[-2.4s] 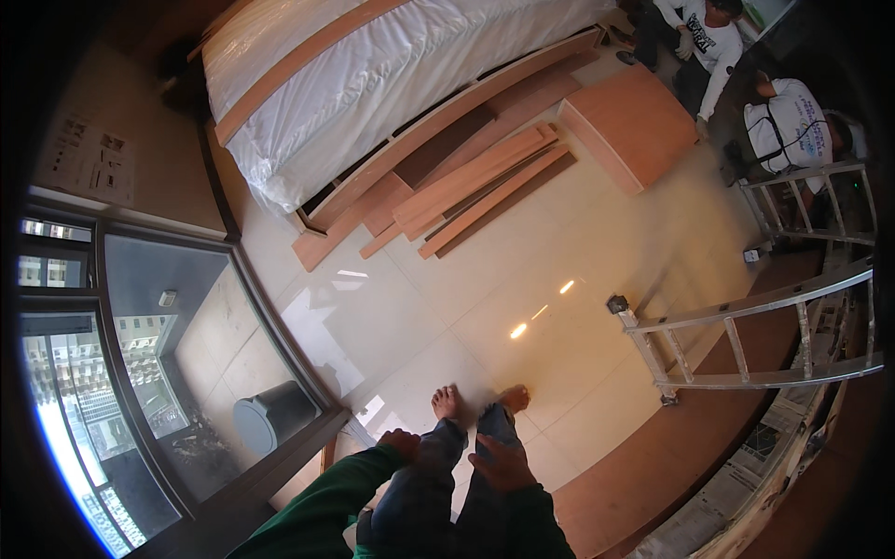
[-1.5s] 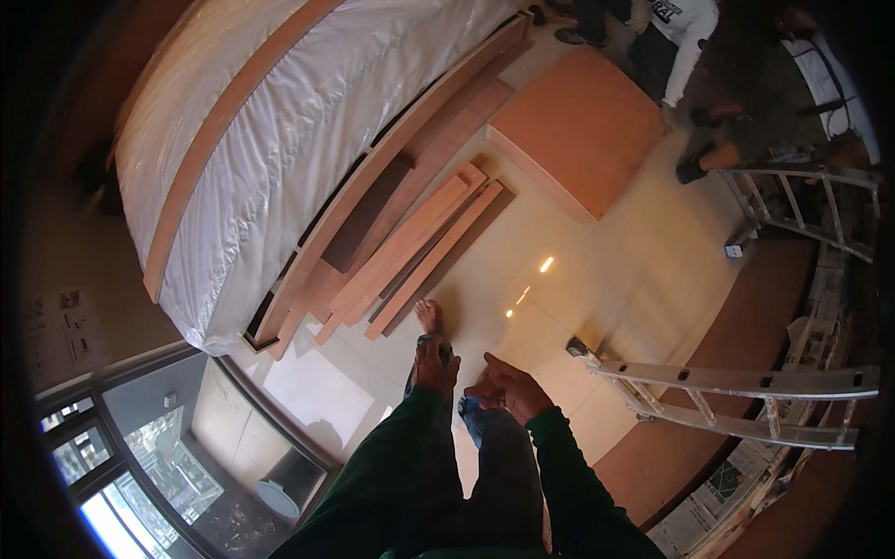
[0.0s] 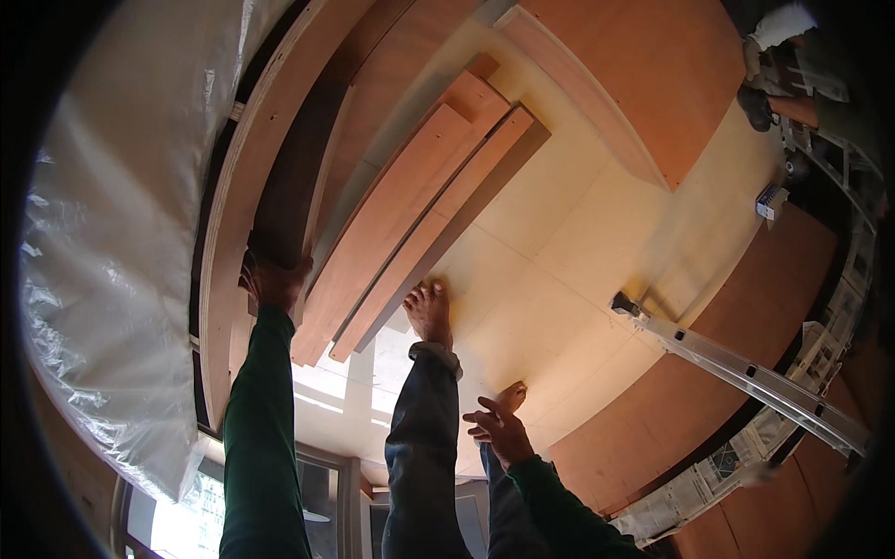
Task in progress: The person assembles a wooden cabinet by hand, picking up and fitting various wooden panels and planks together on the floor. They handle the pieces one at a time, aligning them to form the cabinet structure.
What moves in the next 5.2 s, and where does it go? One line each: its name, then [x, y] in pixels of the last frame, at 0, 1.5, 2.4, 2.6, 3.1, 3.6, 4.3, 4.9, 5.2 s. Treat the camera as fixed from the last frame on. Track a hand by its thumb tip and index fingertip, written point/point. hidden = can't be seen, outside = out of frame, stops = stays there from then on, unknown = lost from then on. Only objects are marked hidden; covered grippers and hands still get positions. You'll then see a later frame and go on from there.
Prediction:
short wooden board: [296, 175] [610, 333] [686, 223] [617, 173] [367, 198] [364, 211] [386, 199] stops
short wooden board: [310, 179] [536, 325] [610, 217] [536, 180] hidden hidden hidden hidden hidden
left hand: [303, 261]/[248, 231] [568, 393]/[563, 366] [642, 284]/[589, 291] [567, 223]/[529, 250] [332, 239]/[346, 256] [338, 263]/[344, 268] [341, 255]/[314, 264] [559, 332]/[547, 321] [599, 328]/[586, 311]
right hand: [477, 414]/[478, 403] [585, 407]/[557, 418] [665, 353]/[634, 339] [648, 310]/[612, 300] [677, 229]/[653, 242] [679, 196]/[662, 217] [699, 195]/[681, 211] [647, 348]/[652, 334] [672, 352]/[667, 340]

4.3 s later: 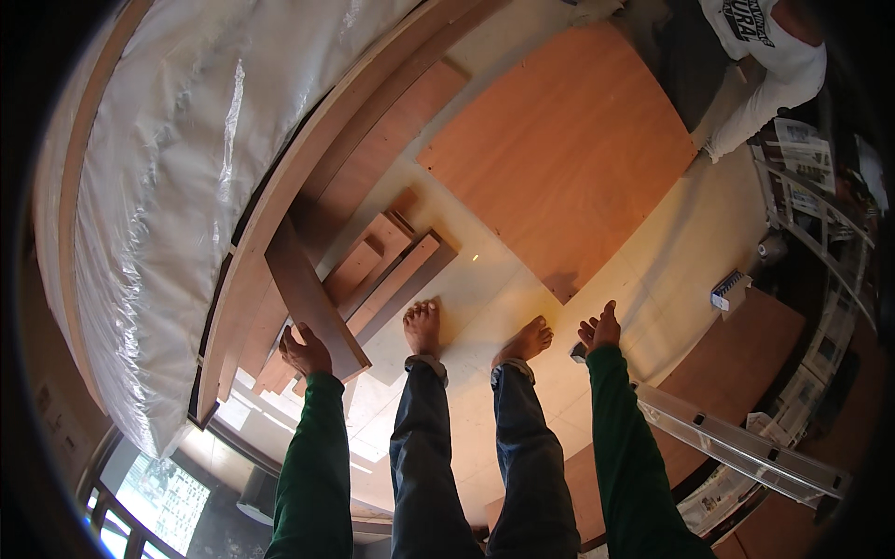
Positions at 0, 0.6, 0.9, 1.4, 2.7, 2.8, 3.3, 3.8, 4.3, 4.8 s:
wooden drawer box: [562, 157] [562, 157] [562, 157] [558, 98] [626, 173] [613, 166] [578, 157] [588, 170] [575, 170] [575, 170]
short wooden board: [313, 300] [313, 300] [313, 300] [313, 300] [313, 300] [313, 300] [313, 300] [315, 287] [348, 333] [452, 339]
short wooden board: hidden hidden hidden hidden hidden hidden hidden hidden [337, 337] [431, 336]
left hand: [302, 324]/[286, 325] [434, 404]/[431, 394] [454, 407]/[449, 394] [507, 253]/[483, 180] [568, 356]/[548, 320] [529, 351]/[510, 325] [409, 370]/[373, 364] [368, 341]/[310, 340] [376, 403]/[345, 384] [462, 466]/[417, 413]
right hand: [611, 301]/[600, 313] [519, 431]/[535, 420] [533, 438]/[544, 428] [616, 210]/[559, 202] [614, 314]/[621, 312] [576, 306]/[585, 305] [453, 214]/[473, 211] [468, 219]/[485, 219] [387, 325]/[402, 326] [455, 369]/[429, 362]

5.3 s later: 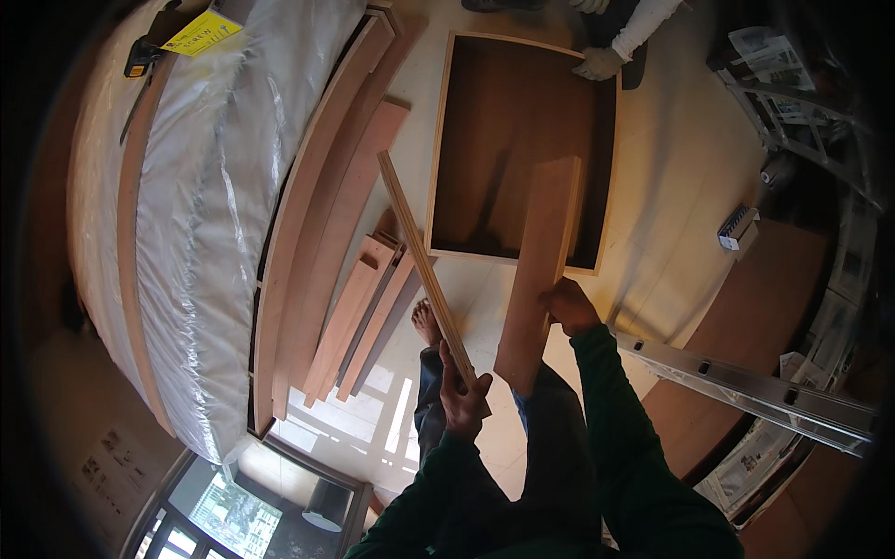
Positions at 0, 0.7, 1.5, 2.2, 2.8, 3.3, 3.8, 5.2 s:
short wooden board: [540, 273] [565, 142] [524, 85] [531, 77] [527, 57] [536, 63] stops
short wooden board: [431, 279] [472, 220] [450, 214] [422, 206] [417, 208] [440, 208] [535, 214] [541, 252]
left hand: [487, 382]/[446, 348] [514, 332]/[469, 297] [499, 312]/[458, 289] [474, 291]/[444, 278] [472, 287]/[445, 280] [506, 299]/[458, 282] [554, 332]/[510, 286] [508, 313]/[508, 300]
right hand: [540, 299]/[538, 298] [583, 157]/[592, 151] [564, 92]/[557, 90] [539, 60]/[542, 66] [539, 46]/[549, 57] [460, 181]/[467, 199] [524, 226]/[537, 169] [566, 259]/[561, 242]

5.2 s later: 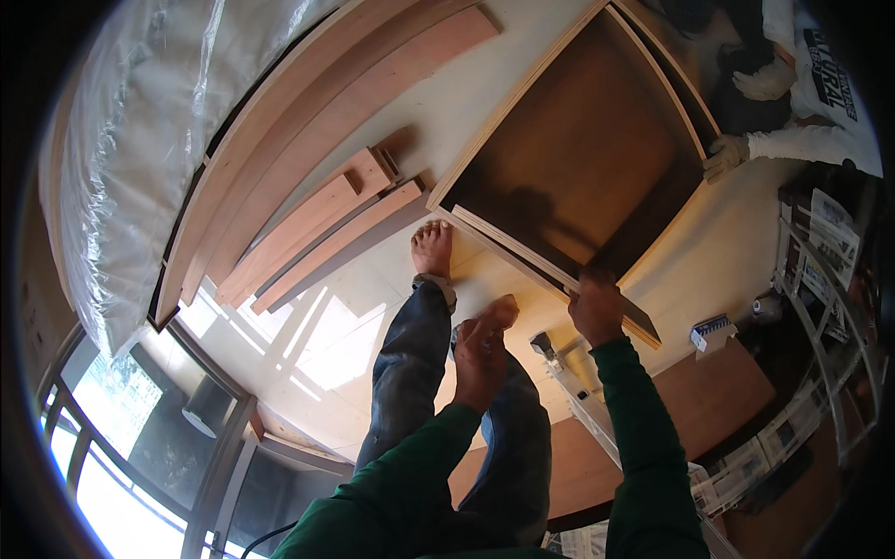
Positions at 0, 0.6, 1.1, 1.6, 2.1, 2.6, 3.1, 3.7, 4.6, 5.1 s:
short wooden board: [552, 273] [533, 269] [564, 280] [572, 297] [557, 324] [504, 403] [479, 409] [464, 381] [530, 266] [520, 253]
left hand: [496, 333]/[504, 320] [512, 336]/[509, 326] [509, 340]/[506, 336] [521, 353]/[516, 354] [526, 368]/[520, 363] [454, 385]/[451, 367] [386, 425]/[373, 408] [358, 418]/[352, 404] [382, 430]/[376, 418] [375, 433]/[370, 421]
right hand: [574, 295]/[580, 275] [560, 318]/[574, 311] [569, 302]/[579, 301] [576, 328]/[589, 324] [562, 358]/[572, 354] [514, 433]/[528, 415] [480, 433]/[493, 416] [469, 402]/[475, 386] [540, 290]/[551, 272] [539, 252]/[531, 264]

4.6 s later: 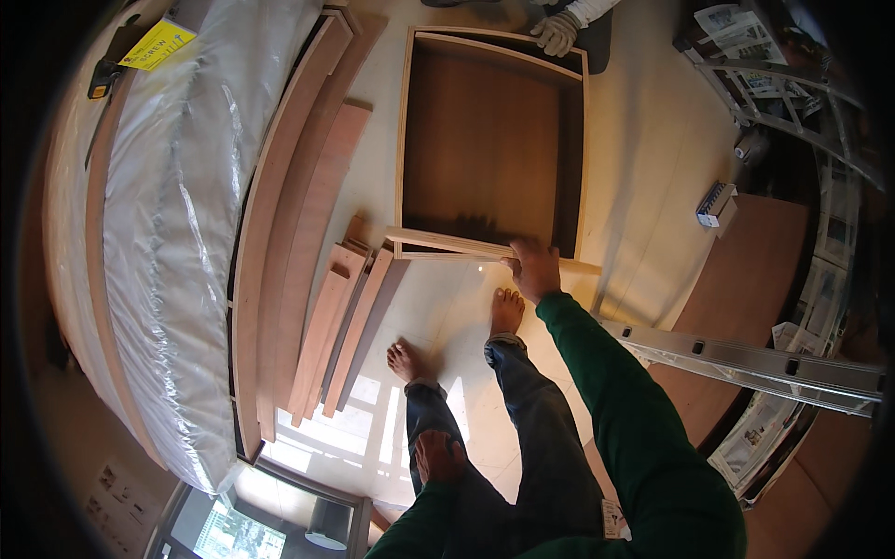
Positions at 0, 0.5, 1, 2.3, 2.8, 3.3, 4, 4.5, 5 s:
short wooden board: [492, 250] [481, 250] [470, 275] [473, 296] [438, 302] [325, 307] [330, 290] [315, 307] [315, 307]
left hand: [457, 446]/[447, 438] [452, 451]/[443, 443] [460, 451]/[450, 442] [458, 455]/[449, 445] [460, 457]/[452, 447] [426, 364]/[417, 354] [413, 342]/[404, 331] [411, 349]/[405, 342] [375, 474]/[360, 440]
right hand: [512, 262]/[511, 244] [498, 237]/[503, 251] [495, 250]/[501, 257] [494, 279]/[500, 284] [462, 297]/[484, 299] [344, 291]/[356, 274] [340, 276]/[347, 256] [416, 370]/[431, 363] [539, 488]/[538, 489]

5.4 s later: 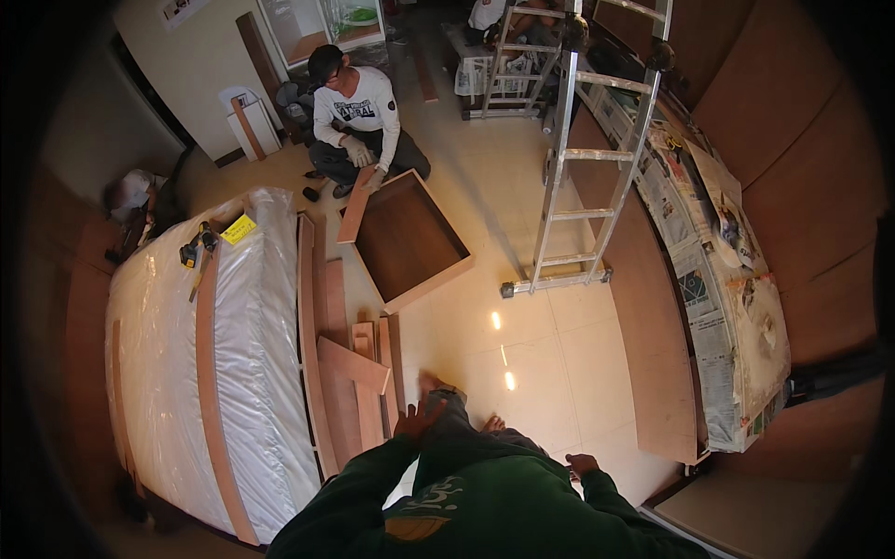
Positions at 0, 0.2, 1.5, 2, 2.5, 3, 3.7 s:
left hand: [421, 421]/[440, 401] [436, 417]/[448, 403] [371, 464]/[373, 465] [376, 447]/[375, 445] [374, 454]/[368, 453] [370, 464]/[364, 461] [368, 456]/[366, 461]
right hand: [565, 458]/[564, 465] [572, 470]/[568, 476] [549, 511]/[537, 523] [525, 536]/[515, 541] [529, 530]/[520, 535] [536, 528]/[530, 533] [549, 505]/[545, 512]

